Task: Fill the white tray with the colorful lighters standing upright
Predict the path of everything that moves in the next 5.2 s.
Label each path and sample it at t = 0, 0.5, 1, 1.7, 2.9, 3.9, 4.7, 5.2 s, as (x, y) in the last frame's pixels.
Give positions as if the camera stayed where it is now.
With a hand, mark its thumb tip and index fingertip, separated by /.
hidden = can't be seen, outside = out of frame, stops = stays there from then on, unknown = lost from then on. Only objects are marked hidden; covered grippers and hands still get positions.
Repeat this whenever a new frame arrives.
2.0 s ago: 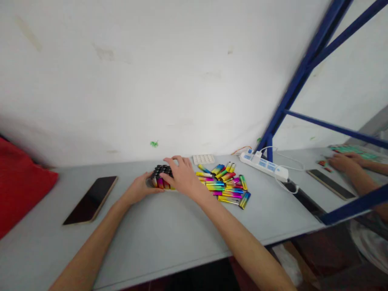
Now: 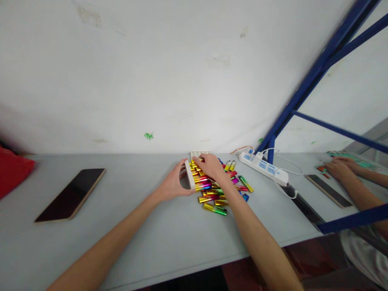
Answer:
white slotted tray: (190, 175) (191, 173) (192, 173) (191, 176) (194, 178) (188, 179) (187, 179) (172, 168)
bunch of colorful lighters: (201, 178) (202, 177) (201, 178) (203, 180) (203, 181) (196, 185) (195, 187) (200, 186)
left hand: (197, 192)/(191, 160) (196, 195)/(191, 161) (194, 194)/(188, 161) (195, 196)/(190, 161) (196, 197)/(191, 161) (184, 196)/(187, 170) (180, 195)/(182, 172) unknown
right hand: (192, 156)/(197, 162) (208, 157)/(210, 165) (214, 166)/(216, 169) (192, 169)/(189, 170) (192, 176)/(189, 174) (190, 179)/(188, 179) (189, 178)/(188, 179) (190, 175)/(188, 174)

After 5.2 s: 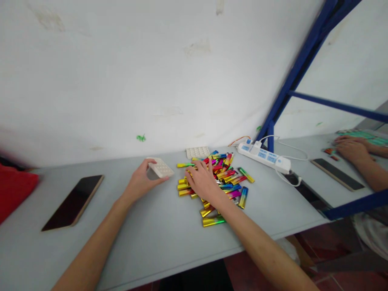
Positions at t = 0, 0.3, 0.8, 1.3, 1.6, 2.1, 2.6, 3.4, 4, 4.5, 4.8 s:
white slotted tray: (165, 168) (161, 164) (175, 154) (170, 156) stops
white slotted tray: (198, 153) (198, 153) (198, 153) (200, 152) (199, 149) (157, 179) (166, 186) (167, 187) (167, 186) (166, 186) (164, 188)
blue and gold lighter: hidden hidden hidden hidden hidden hidden hidden hidden (181, 173) (169, 179) (164, 176)
right hand: (186, 173)/(186, 172) (195, 166)/(194, 166) (209, 156)/(207, 158) (214, 152)/(212, 155) (216, 150)/(214, 153) (221, 156)/(214, 152) (211, 150)/(211, 152) unknown

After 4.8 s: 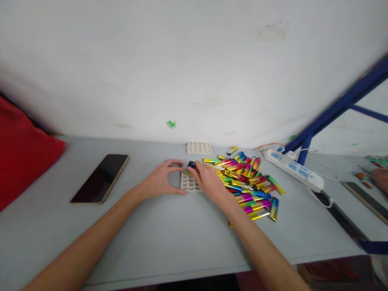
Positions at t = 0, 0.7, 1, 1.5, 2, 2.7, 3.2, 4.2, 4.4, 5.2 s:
silver and gold lighter: (211, 161) (211, 161) (212, 161) (213, 153) (208, 156) (208, 167) (193, 168) (187, 169) stops
right hand: (184, 169)/(189, 172) (191, 169)/(191, 166) (215, 168)/(215, 168) (212, 153)/(214, 150) (202, 155)/(202, 160) (199, 163)/(208, 178) (191, 168)/(195, 177) (180, 172)/(185, 171) (183, 171)/(190, 172) (222, 158)/(225, 156)

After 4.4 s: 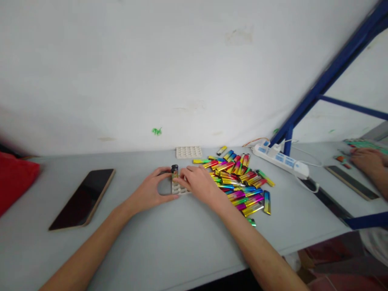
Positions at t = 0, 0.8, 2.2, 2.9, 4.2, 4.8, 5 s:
red and gold lighter: (210, 165) (210, 165) (194, 176) (180, 181) (173, 178) stops
red and gold lighter: hidden hidden (208, 165) (208, 165) (209, 163) (196, 163) (197, 173)
right hand: (174, 177)/(182, 178) (211, 160)/(214, 157) (182, 172)/(190, 183) (175, 183)/(177, 184) (211, 164)/(208, 163) (196, 161)/(197, 160) (198, 159)/(194, 168)

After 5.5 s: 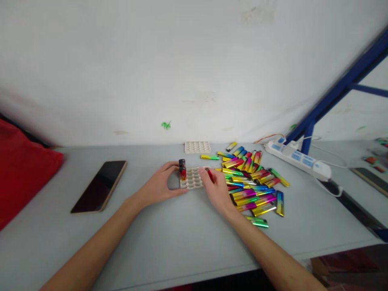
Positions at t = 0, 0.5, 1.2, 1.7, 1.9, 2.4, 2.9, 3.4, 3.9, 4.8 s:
red and gold lighter: (210, 175) (207, 174) (190, 178) (182, 177) stops
green and gold lighter: (210, 158) (210, 158) (210, 158) (210, 158) (210, 157) (209, 150) (205, 161) (205, 174) (200, 167) (185, 179)
right hand: (197, 167)/(206, 183) (196, 168)/(202, 179) (185, 180)/(186, 182) (190, 174)/(193, 174) (212, 158)/(209, 157) (209, 152)/(209, 151) (198, 157)/(199, 166) (201, 159)/(204, 181) (195, 166)/(194, 174) (175, 183)/(184, 183)

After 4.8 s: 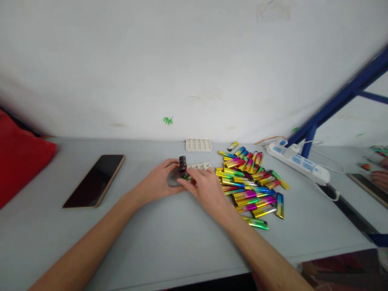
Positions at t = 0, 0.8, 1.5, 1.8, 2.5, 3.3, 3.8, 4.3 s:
white slotted tray: (196, 171) (197, 176) (197, 178) (194, 177) (196, 178) (196, 186) stops
green and gold lighter: hidden (230, 165) (207, 165) (206, 163) (214, 168) (196, 169) (192, 167) (192, 167)
left hand: (187, 186)/(186, 171) (183, 185)/(187, 171) (183, 188)/(187, 170) (184, 187)/(186, 170) (183, 187)/(185, 170) (185, 195)/(187, 173) (187, 197)/(188, 171) (188, 193)/(188, 171)
right hand: (175, 180)/(184, 180) (226, 169)/(227, 170) (202, 158)/(205, 160) (199, 159)/(198, 169) (205, 163)/(214, 176) (193, 169)/(197, 175) (210, 163)/(209, 161) (226, 165)/(223, 165)

